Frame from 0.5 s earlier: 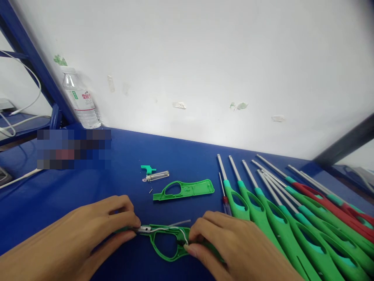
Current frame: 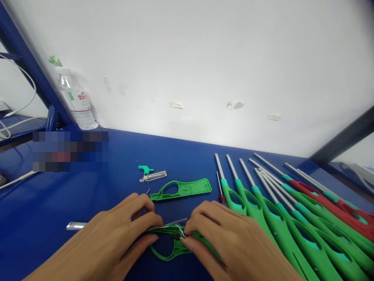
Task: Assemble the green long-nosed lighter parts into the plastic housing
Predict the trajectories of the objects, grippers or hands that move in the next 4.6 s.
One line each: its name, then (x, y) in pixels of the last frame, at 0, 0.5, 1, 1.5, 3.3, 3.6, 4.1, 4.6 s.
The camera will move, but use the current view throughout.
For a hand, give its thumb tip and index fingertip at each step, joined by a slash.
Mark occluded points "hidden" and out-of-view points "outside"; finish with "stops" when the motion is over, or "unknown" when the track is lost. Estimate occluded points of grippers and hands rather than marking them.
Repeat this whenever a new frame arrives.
green lighter housing with metal nozzle: (168, 240) (168, 240) (167, 242) (166, 245) (167, 239) (170, 247) (172, 251) (172, 251)
teal plastic trigger: (145, 169) (145, 169) (145, 169) (145, 169) hidden (166, 240) (169, 243) (172, 247)
left hand: (149, 224)/(159, 228) (154, 227)/(154, 232) (142, 229)/(155, 229) (140, 234)/(154, 235) unknown
right hand: (195, 228)/(186, 241) (196, 225)/(186, 236) (191, 216)/(190, 242) (181, 224)/(189, 247) (192, 235)/(183, 242) (198, 233)/(187, 244) (198, 232)/(189, 248) (196, 238)/(187, 255)

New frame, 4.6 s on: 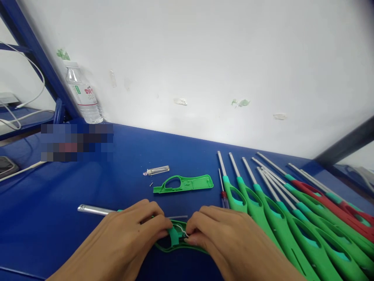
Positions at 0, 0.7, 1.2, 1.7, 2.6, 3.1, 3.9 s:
left hand: (149, 216)/(172, 235) (141, 220)/(172, 228) (139, 218)/(173, 219) (141, 216)/(173, 227) (155, 230)/(170, 238) (183, 240)/(182, 222) (185, 230)/(181, 212)
right hand: (196, 231)/(188, 245) (196, 234)/(189, 247) (196, 232)/(187, 245) (194, 231)/(188, 247) (179, 243)/(196, 257) (180, 241)/(192, 255) (190, 238)/(197, 244)

